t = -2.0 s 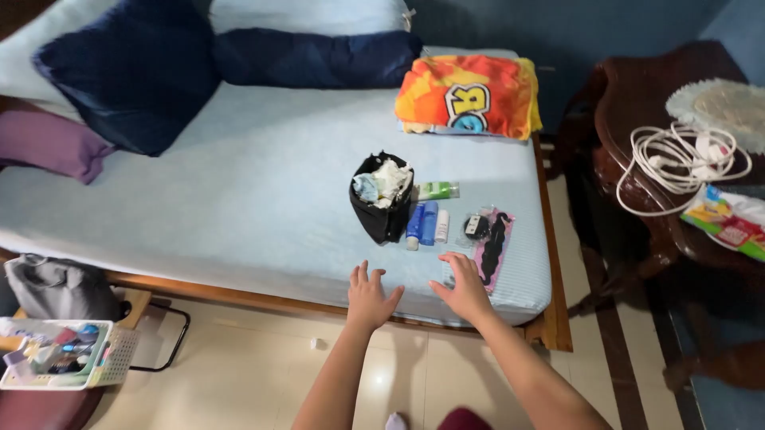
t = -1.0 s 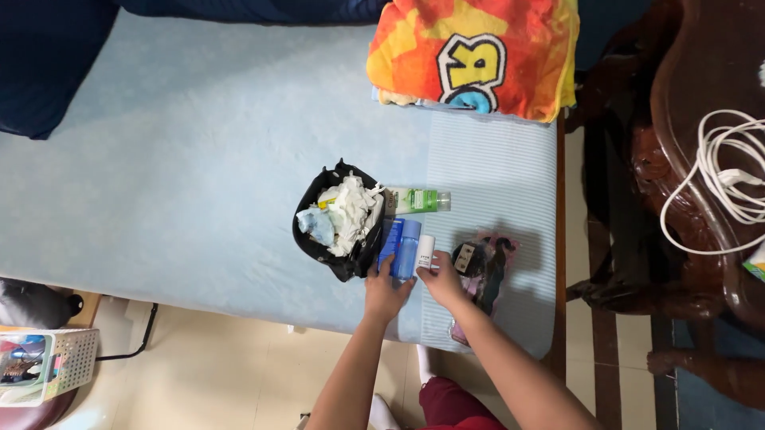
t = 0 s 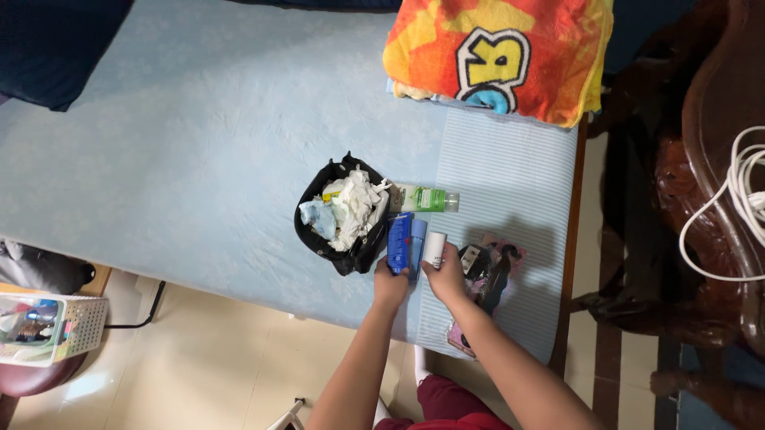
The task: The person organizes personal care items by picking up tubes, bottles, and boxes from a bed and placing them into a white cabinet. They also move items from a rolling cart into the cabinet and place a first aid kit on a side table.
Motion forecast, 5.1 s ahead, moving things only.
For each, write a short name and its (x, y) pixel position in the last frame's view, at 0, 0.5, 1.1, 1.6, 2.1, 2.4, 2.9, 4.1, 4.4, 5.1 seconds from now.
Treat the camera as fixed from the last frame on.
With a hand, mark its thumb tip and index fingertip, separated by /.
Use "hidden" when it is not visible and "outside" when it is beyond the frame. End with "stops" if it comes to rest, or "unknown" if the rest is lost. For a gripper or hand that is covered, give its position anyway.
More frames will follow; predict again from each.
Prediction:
blue and yellow sunscreen tube: (399, 242) (377, 290) outside outside outside outside outside outside outside outside
small white bottle: (434, 250) (416, 272) (266, 403) outside outside outside outside outside outside outside
left hand: (410, 270)/(391, 258) (372, 309)/(377, 284) outside outside outside outside outside outside outside outside
right hand: (422, 260)/(444, 243) (406, 286)/(423, 262) outside/(271, 384) outside outside outside outside outside outside outside

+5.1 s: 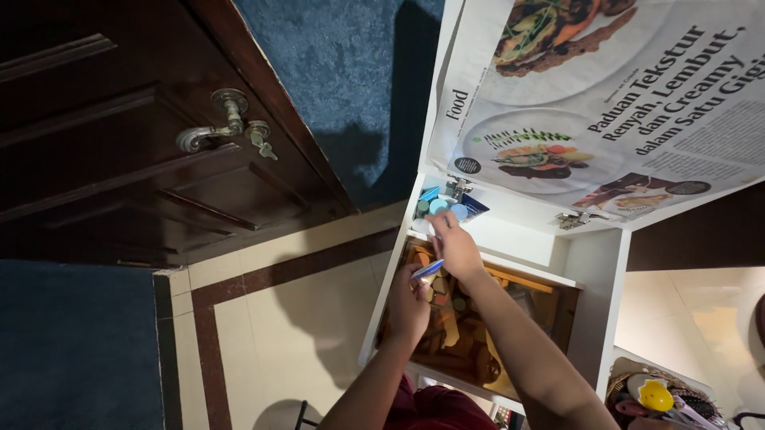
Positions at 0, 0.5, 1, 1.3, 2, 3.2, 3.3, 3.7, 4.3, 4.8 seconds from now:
blue and yellow sunscreen tube: (427, 274) (430, 271) (432, 271) (432, 263) (500, 244) (494, 218) (494, 216) (496, 214) (496, 216) (488, 210)
small white bottle: (433, 229) (419, 228) stops
left hand: (426, 285)/(421, 269) (428, 285)/(424, 270) (429, 283)/(424, 267) (429, 277)/(425, 261) (467, 257)/(468, 233) (488, 243)/(473, 216) (491, 244)/(476, 216) (490, 242)/(479, 213) (487, 239)/(466, 221) (491, 246)/(492, 228)
right hand: (430, 236)/(425, 220) (430, 234)/(420, 225) (433, 234)/(417, 220) (450, 256)/(440, 245) (488, 250)/(501, 238) (487, 221)/(498, 219) (488, 221)/(499, 219) (494, 223)/(500, 211) (500, 227)/(505, 216) (516, 240)/(524, 233)

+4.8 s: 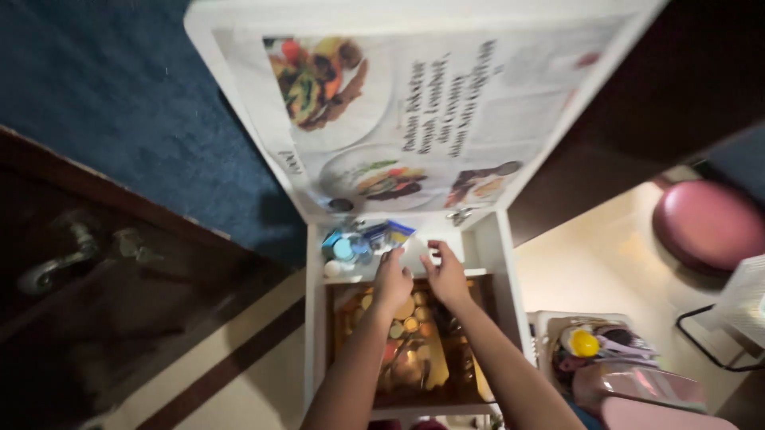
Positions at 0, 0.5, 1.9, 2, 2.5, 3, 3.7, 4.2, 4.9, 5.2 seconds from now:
left hand: (406, 267)/(403, 249) (441, 299)/(443, 281) outside outside outside outside outside outside outside outside
right hand: (423, 254)/(429, 245) (477, 302)/(490, 287) outside outside outside outside outside outside outside outside

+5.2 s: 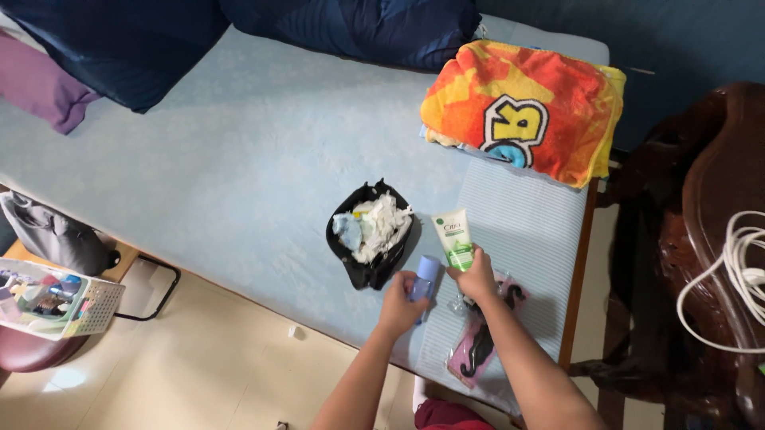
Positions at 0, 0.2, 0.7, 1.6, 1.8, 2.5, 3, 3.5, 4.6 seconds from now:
clear blue bottle with blue cap: (423, 284) (409, 296) (327, 350) outside outside outside outside outside outside
green and white Citra tube: (455, 242) (451, 253) (371, 312) (206, 402) outside outside outside outside outside
left hand: (424, 301)/(414, 279) (410, 307)/(406, 286) (336, 356)/(332, 342) outside outside outside outside outside outside
right hand: (442, 271)/(468, 246) (435, 285)/(454, 263) (349, 345)/(376, 313) outside/(230, 388) outside/(206, 429) outside outside outside outside

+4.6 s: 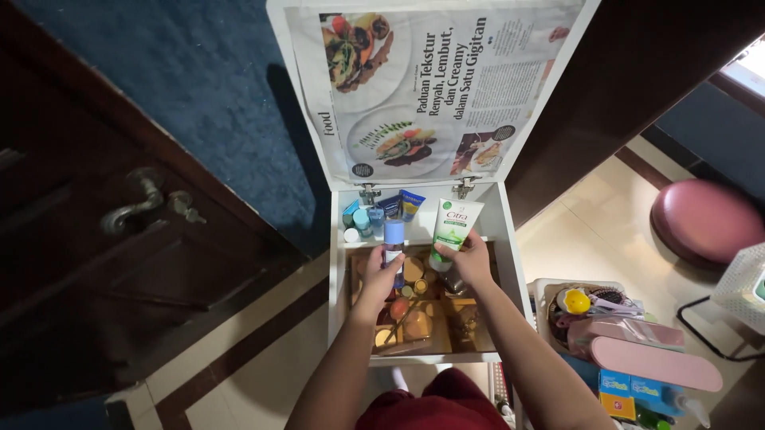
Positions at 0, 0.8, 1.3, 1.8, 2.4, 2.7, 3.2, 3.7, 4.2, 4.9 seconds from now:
clear blue bottle with blue cap: (393, 247) (401, 216) (399, 219) (399, 221) (404, 216) (402, 215) (394, 218) stops
green and white Citra tube: (452, 231) (439, 210) (434, 210) stops
left hand: (406, 256)/(394, 247) (414, 237)/(399, 222) (408, 244)/(398, 226) (411, 238)/(396, 226) (401, 241)/(389, 229) (382, 241)/(374, 222) (380, 239)/(374, 214) (381, 238)/(374, 213) (384, 247)/(378, 222) (401, 243)/(397, 242)
right hand: (434, 245)/(451, 230) (426, 223)/(439, 211) (425, 224)/(435, 208) (436, 236)/(446, 222) (401, 237)/(406, 219) (399, 231)/(406, 218) (395, 236)/(399, 223) (397, 237)/(400, 224) (398, 242)/(405, 237) (400, 241)/(402, 246)

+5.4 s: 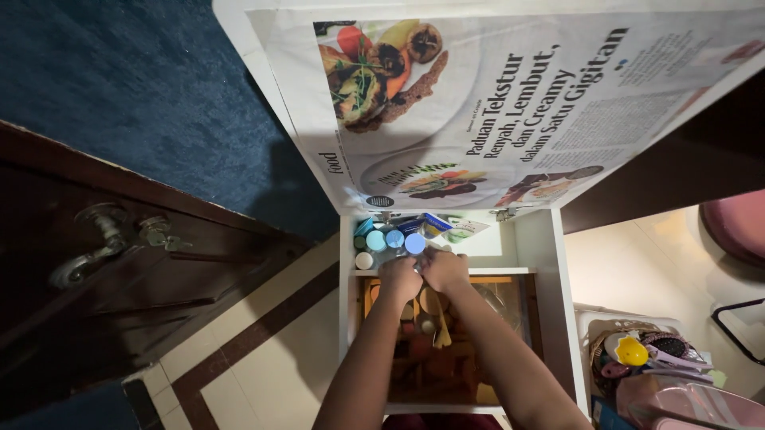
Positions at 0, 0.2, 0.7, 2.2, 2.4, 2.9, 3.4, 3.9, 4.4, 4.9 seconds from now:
translucent bottle with white cap: hidden hidden outside outside outside outside outside outside (569, 429) (531, 305)
left hand: (416, 269)/(415, 264) (416, 279)/(418, 267) (475, 307)/(478, 287) outside outside outside outside outside (536, 419)/(532, 374) (514, 310)/(495, 263)
right hand: (423, 258)/(424, 254) (437, 263)/(434, 249) (509, 317)/(513, 295) outside outside outside outside outside (561, 392)/(583, 355) (518, 301)/(546, 273)

